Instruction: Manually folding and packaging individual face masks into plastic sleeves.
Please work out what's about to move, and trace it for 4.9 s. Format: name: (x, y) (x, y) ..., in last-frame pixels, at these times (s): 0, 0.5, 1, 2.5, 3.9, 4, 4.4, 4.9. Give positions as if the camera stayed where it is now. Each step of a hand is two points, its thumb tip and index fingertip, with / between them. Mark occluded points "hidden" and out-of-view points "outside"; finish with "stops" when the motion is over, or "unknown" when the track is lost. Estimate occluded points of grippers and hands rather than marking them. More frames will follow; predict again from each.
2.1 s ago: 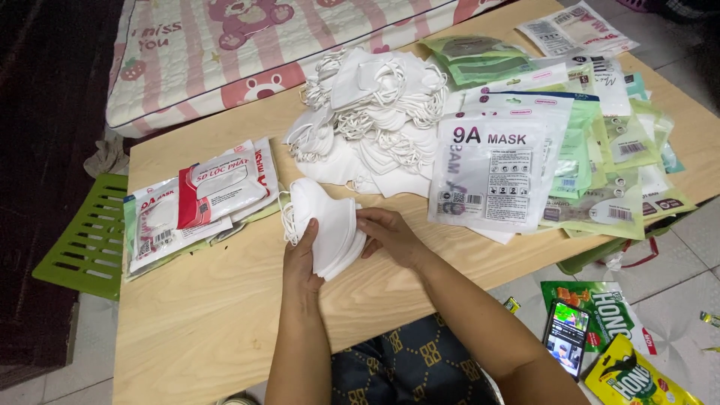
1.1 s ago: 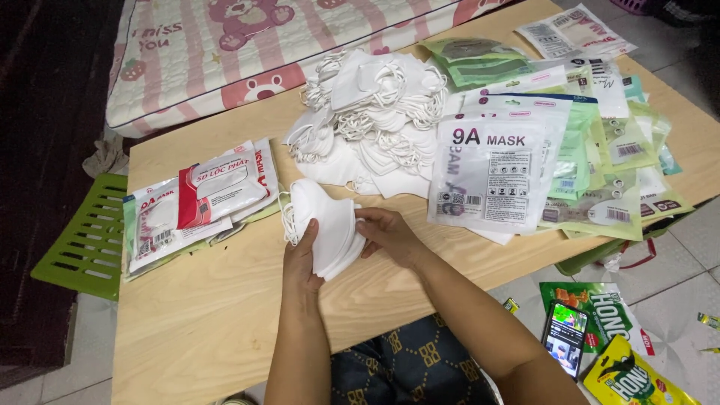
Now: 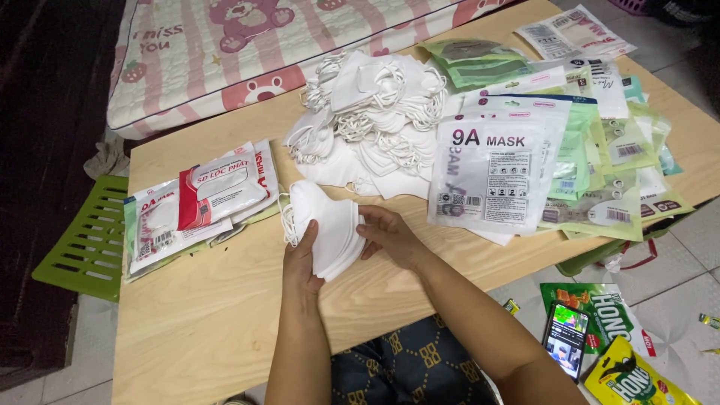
stack of white folded masks: (327, 231) (327, 230) (327, 230) (329, 230) (332, 223) (330, 222) (335, 220) (338, 217)
left hand: (317, 215)/(319, 215) (316, 216)/(318, 216) (316, 217)/(318, 217) (319, 216)/(319, 216) (332, 253)/(285, 238) (310, 297)/(259, 269) unknown
right hand: (357, 229)/(352, 210) (355, 236)/(351, 208) (354, 244)/(349, 208) (360, 223)/(354, 203) stops

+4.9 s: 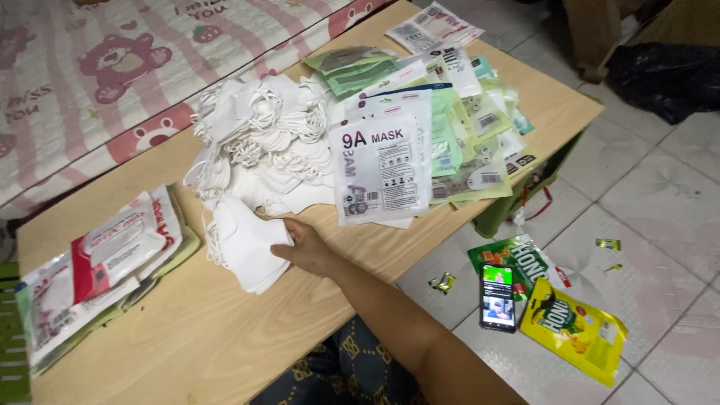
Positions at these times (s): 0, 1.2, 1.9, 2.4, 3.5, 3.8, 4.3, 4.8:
stack of white folded masks: (250, 244) (255, 242) (254, 238) (297, 236) (287, 299) (289, 296) (285, 311) (278, 320)
white 9A MASK plastic sleeve: (379, 169) (354, 206) (205, 353) (206, 348) (203, 345) (186, 348) (192, 348) (192, 355)
left hand: (330, 347)/(306, 308) (302, 268)/(300, 244) (167, 373)/(164, 356) (267, 328)/(252, 315) (245, 326)/(248, 326) (235, 322)/(239, 324) (241, 329)/(245, 327) (238, 334)/(241, 331)
right hand: (271, 246)/(269, 226) (278, 248)/(274, 228) (272, 253)/(275, 229) (317, 240)/(319, 220) (267, 327)/(245, 311) (271, 333)/(253, 321) (287, 309)/(307, 262) (281, 317)/(291, 268)

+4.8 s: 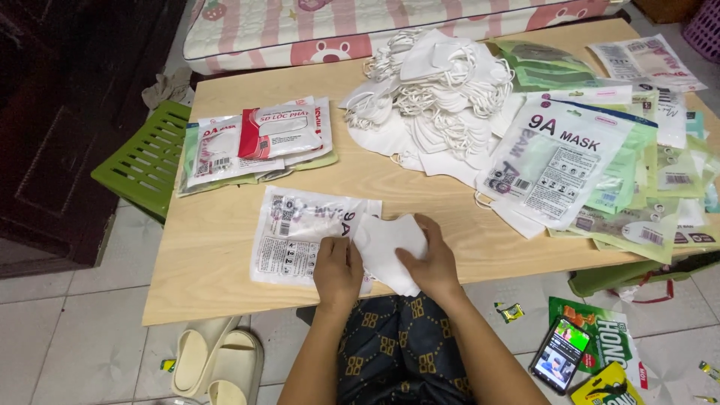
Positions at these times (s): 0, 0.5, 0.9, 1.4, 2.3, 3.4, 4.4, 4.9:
stack of white folded masks: (389, 250) (389, 257) (377, 251) (368, 247) (353, 295) hidden hidden hidden
white 9A MASK plastic sleeve: (316, 239) (332, 242) (339, 249) (360, 255) (368, 288) (213, 262) (208, 258) (208, 258)
left hand: (349, 243)/(351, 243) (363, 251)/(364, 250) (367, 252)/(370, 255) (397, 274)/(396, 262) (339, 285)/(338, 265) (211, 238)/(169, 226) (376, 181)/(370, 168) (379, 181)/(362, 159)
right hand: (396, 249)/(418, 214) (400, 247)/(404, 230) (388, 254)/(395, 235) (400, 268)/(401, 269) (433, 227)/(440, 207) (427, 202)/(429, 201) (412, 189)/(408, 187) (413, 185)/(414, 176)

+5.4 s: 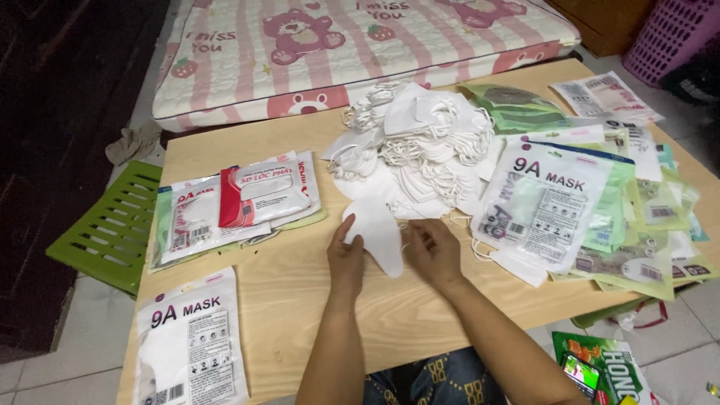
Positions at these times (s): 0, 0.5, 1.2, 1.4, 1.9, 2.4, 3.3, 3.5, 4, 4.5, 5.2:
white folded face mask: (377, 234) (378, 233) (378, 234) (378, 234) hidden hidden (393, 287) (375, 288) (368, 298) (363, 299) (375, 318)
bunch of white folded masks: (423, 114) (420, 116) (426, 128) (422, 160) (419, 202) stops
white folded face mask: hidden hidden hidden hidden hidden (417, 246) (417, 246) (417, 246) (403, 251) (407, 264) (388, 340)
left hand: (359, 239)/(352, 218) (366, 240)/(356, 215) (360, 238)/(362, 228) (359, 236)/(361, 227) (375, 233)/(367, 225) (376, 247)/(373, 241) (380, 303)/(380, 286) (352, 303)/(354, 290) (342, 310)/(339, 292) (337, 308)/(336, 292) (362, 305)/(357, 289)
right hand: (412, 232)/(409, 224) (412, 158)/(409, 96) (430, 154)/(418, 123) (431, 189)/(413, 160) (414, 279)/(400, 237) (423, 287)/(425, 264) (409, 300)/(415, 293) (423, 295)/(425, 283) (409, 263)/(415, 246) (424, 257)/(433, 251) (396, 310)/(403, 316)

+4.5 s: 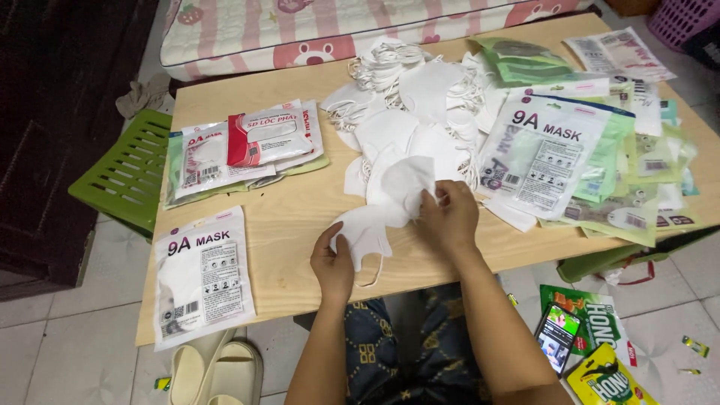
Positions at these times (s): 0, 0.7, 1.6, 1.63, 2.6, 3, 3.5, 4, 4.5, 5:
white folded face mask: (366, 233) (376, 250) (332, 259) (331, 258) hidden hidden hidden hidden hidden hidden
white folded face mask: (406, 185) (386, 250) (352, 244) (350, 242) hidden hidden hidden hidden hidden hidden
white folded face mask: hidden (395, 186) (397, 185) (397, 182) (338, 221) (349, 207) (348, 202) (349, 203) hidden hidden
white folded face mask: hidden hidden hidden hidden (398, 176) (405, 187) (401, 184) (405, 165) (372, 194) (372, 196)
left hand: (340, 240)/(340, 226) (364, 237)/(360, 224) (317, 248)/(319, 234) (319, 246)/(320, 232) (326, 217)/(324, 216) (336, 208)/(298, 170) (333, 207)/(330, 195) (338, 193)/(341, 188) (348, 179)/(356, 170) (329, 189)/(333, 170)
right hand: (425, 196)/(434, 191) (395, 245)/(402, 250) (422, 181)/(422, 177) (423, 177)/(423, 173) (376, 223)/(375, 216) (410, 195)/(413, 173) (423, 191)/(430, 181) (436, 171)/(436, 167) (395, 191)/(400, 166) (403, 193)/(404, 182)

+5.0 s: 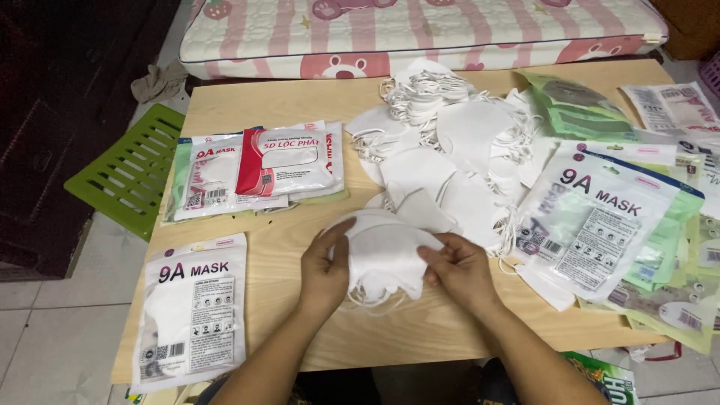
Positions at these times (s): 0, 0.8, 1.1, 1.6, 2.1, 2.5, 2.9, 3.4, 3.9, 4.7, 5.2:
white folded face mask: (388, 256) (367, 257) (362, 255) (353, 252) hidden hidden hidden hidden hidden hidden hidden
white folded face mask: (422, 209) (416, 227) (417, 230) (402, 239) (362, 249) (353, 246) (350, 244) hidden hidden hidden hidden
white folded face mask: hidden hidden hidden hidden (418, 231) (416, 237) (412, 235) (388, 251) (378, 254) (375, 253) hidden
white folded face mask: (470, 205) (470, 205) (470, 205) (470, 205) (470, 205) (470, 205) (470, 205) (470, 205) (468, 214) (464, 207) (384, 257)
left hand: (341, 240)/(348, 218) (343, 240)/(352, 230) (337, 239)/(347, 228) (343, 227)/(350, 223) (341, 242)/(348, 230) (331, 239)/(340, 227) (326, 237)/(334, 226) (364, 243)/(359, 236) (358, 249)/(356, 230) (349, 247)/(356, 239) (366, 249)/(364, 245)
right hand: (422, 251)/(425, 237) (429, 223)/(437, 204) (437, 222)/(442, 212) (443, 225)/(442, 218) (431, 228)/(441, 205) (436, 226)/(442, 211) (437, 228)/(441, 221) (421, 240)/(425, 248) (473, 211)/(486, 190) (491, 205)/(500, 204) (416, 245)/(419, 241)

